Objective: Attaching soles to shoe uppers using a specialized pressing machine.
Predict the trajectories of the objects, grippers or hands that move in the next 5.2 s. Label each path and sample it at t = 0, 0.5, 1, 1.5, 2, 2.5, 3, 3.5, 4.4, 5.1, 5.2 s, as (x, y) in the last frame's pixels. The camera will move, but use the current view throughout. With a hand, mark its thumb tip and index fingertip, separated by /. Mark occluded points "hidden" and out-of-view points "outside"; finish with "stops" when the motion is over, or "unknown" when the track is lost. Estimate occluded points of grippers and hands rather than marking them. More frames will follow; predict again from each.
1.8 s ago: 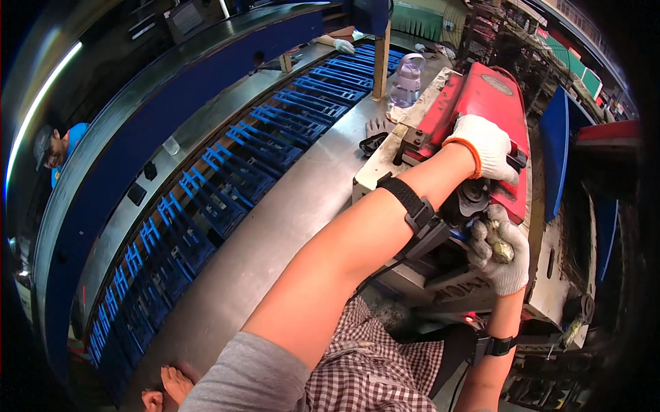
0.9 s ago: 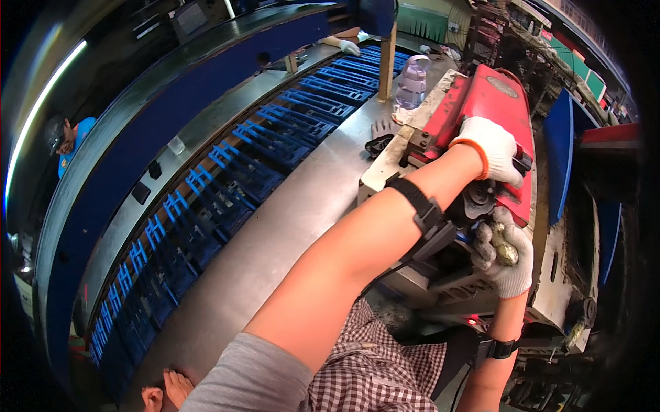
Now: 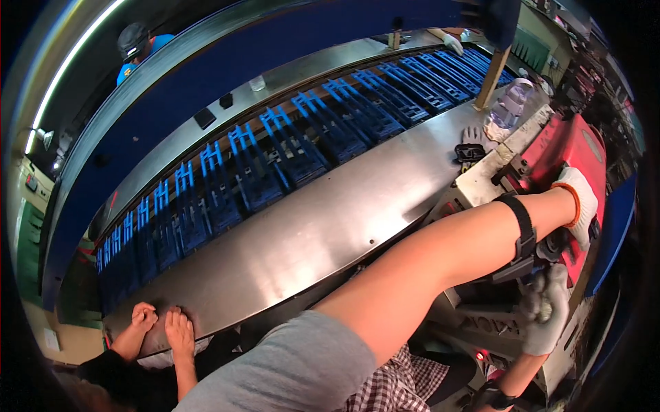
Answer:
red press lid with black handle: (573, 157) (577, 166) (602, 162) (635, 156) (614, 129) stops
locking lever with tape-wrapped handle: (541, 297) (526, 248) stops
black leather shoe on green last: hidden hidden hidden (580, 181) (568, 178) (421, 114) (408, 64) (393, 55) (393, 55) hidden hidden
black leather shoe on green last: hidden hidden hidden hidden hidden hidden hidden hidden (210, 201) (483, 206) (501, 214)
right hand: (556, 280)/(554, 271) (509, 243)/(522, 229) (566, 255)/(569, 236) (569, 177)/(578, 171) (572, 268)/(570, 194) (558, 295)/(574, 277) (540, 317)/(558, 307) (543, 314)/(559, 303) (553, 296)/(563, 288) (465, 296)/(515, 225) (475, 302)/(529, 229)

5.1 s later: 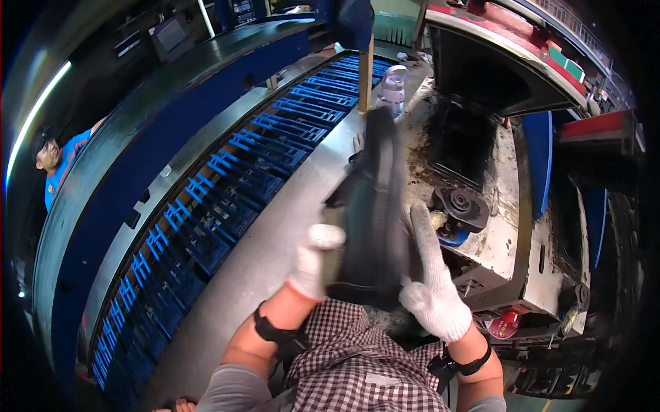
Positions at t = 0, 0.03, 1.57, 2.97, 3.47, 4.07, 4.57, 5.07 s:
red press lid with black handle: (495, 60) (495, 60) (495, 60) (495, 60) (495, 60) (495, 60) (495, 60) (509, 74)
black leather shoe on green last: (371, 211) (390, 211) (474, 220) (475, 220) (476, 221) (475, 217) (483, 142) (468, 130)
left hand: (328, 234)/(366, 201) (340, 233)/(376, 201) (428, 225)/(436, 187) (430, 226)/(436, 188) (430, 226)/(436, 188) (428, 229)/(435, 198) (447, 74)/(443, 39) (518, 7)/outside
right hand: (389, 292)/(413, 211) (399, 293)/(426, 209) (498, 262)/(495, 233) (495, 268)/(499, 237) (499, 265)/(503, 230) (515, 254)/(503, 216) (484, 126)/(490, 117) (444, 135)/(462, 126)

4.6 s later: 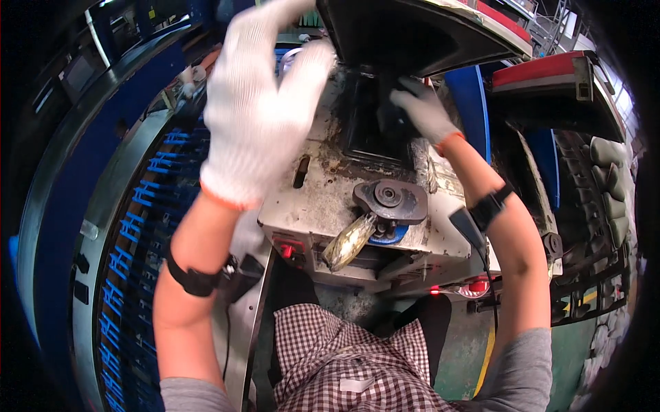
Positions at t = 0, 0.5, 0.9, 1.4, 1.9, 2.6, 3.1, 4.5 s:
red press lid with black handle: (423, 33) (416, 31) (401, 85) (391, 102) (376, 104) (370, 99) (392, 98) (425, 115)
locking lever with tape-wrapped handle: (351, 239) (351, 239) (351, 239) (364, 239) (426, 218) (426, 218) (426, 224) (432, 232)
black leather shoe on green last: (396, 111) (377, 101) (382, 132) hidden hidden hidden hidden hidden
left hand: (322, 50)/(311, 7) outside (416, 51)/(406, 40) (404, 154)/(393, 144) (411, 148)/(406, 138) (412, 140)/(397, 135) (431, 166)/(402, 146) (390, 138)/(381, 127)
right hand: (394, 94)/(400, 82) (349, 114)/(370, 98) (411, 237)/(406, 223) (387, 235)/(347, 223) (482, 233)/(484, 216) (460, 216)/(461, 203) (432, 208)/(431, 197) (415, 199)/(420, 200)

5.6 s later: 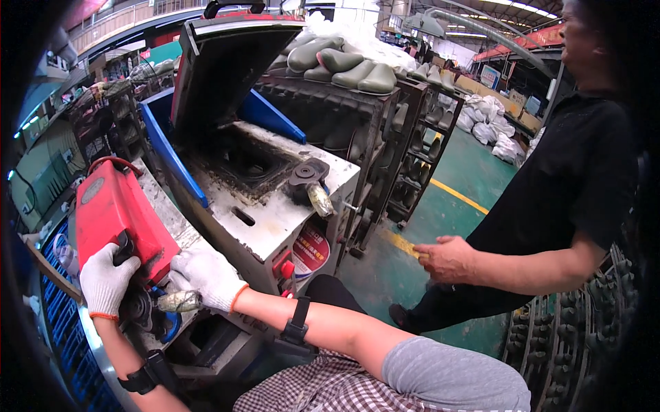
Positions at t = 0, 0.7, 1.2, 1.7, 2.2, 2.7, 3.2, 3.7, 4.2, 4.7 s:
red press lid with black handle: (115, 218) (121, 215) (115, 214) (123, 213) (116, 218) (116, 217) (117, 216) (117, 218) (111, 223) (103, 236)
left hand: (133, 261)/(120, 255) (132, 260)/(120, 256) (100, 252)/(108, 245) (138, 252)/(125, 246) (134, 260)/(121, 253) (134, 259)/(122, 253) (132, 264)/(121, 259) (132, 263)/(119, 260) (132, 267)/(121, 264) (141, 251)/(132, 256)
right hand: (179, 274)/(183, 271) (351, 136)/(361, 125) (80, 282)/(64, 256) (158, 107)/(157, 100) (168, 304)/(151, 276) (167, 299)/(149, 285) (168, 309)/(147, 305) (167, 308)/(155, 307) (160, 310)/(157, 314) (169, 270)/(163, 273)

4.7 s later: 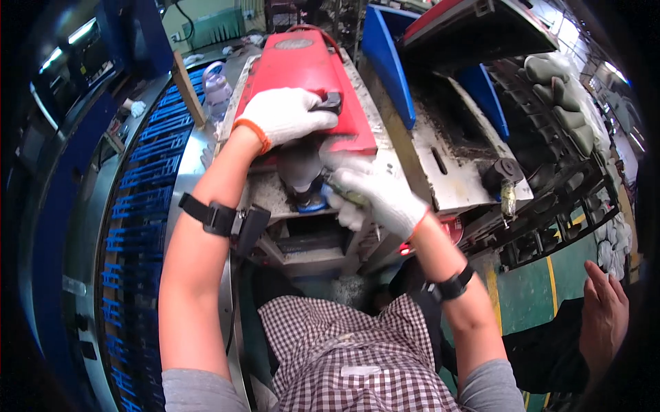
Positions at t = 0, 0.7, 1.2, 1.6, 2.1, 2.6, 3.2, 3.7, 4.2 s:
red press lid with black handle: (299, 82) (296, 78) (291, 79) (294, 83) (275, 90) (288, 91) (290, 14) outside (294, 13)
locking lever with tape-wrapped handle: (345, 192) (354, 192) (353, 197) (326, 218) (295, 225) (275, 212) stops
black leather shoe on green last: hidden hidden hidden hidden hidden hidden (303, 89) (462, 174) (586, 264)
left hand: (335, 121)/(314, 119) (345, 120)/(324, 115) (346, 121)/(326, 112) (347, 120)/(331, 109) (341, 121)/(330, 113) (309, 59)/(310, 48) outside outside outside
right hand: (357, 156)/(341, 153) (350, 174)/(330, 167) (350, 175)/(341, 174) (327, 191)/(320, 186) (308, 206)/(305, 192) (312, 223)/(294, 206) (283, 118)/(304, 79) (523, 219)/(496, 184) (549, 313)/(536, 265)

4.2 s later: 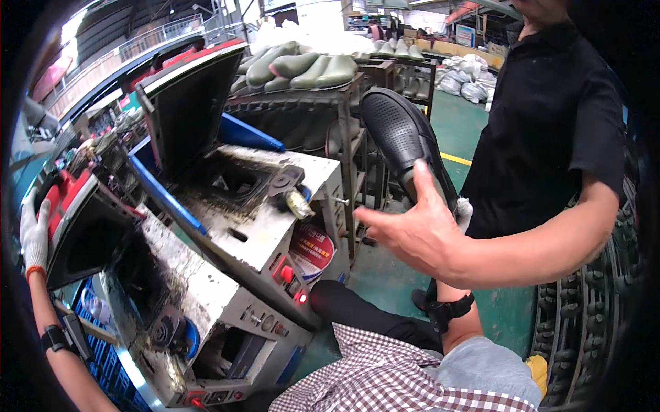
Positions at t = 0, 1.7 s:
red press lid with black handle: (82, 227) (92, 272)
left hand: (39, 204)/(30, 193) (45, 248)/(29, 231)
right hand: (431, 212)/(365, 212) (199, 313)/(185, 308)

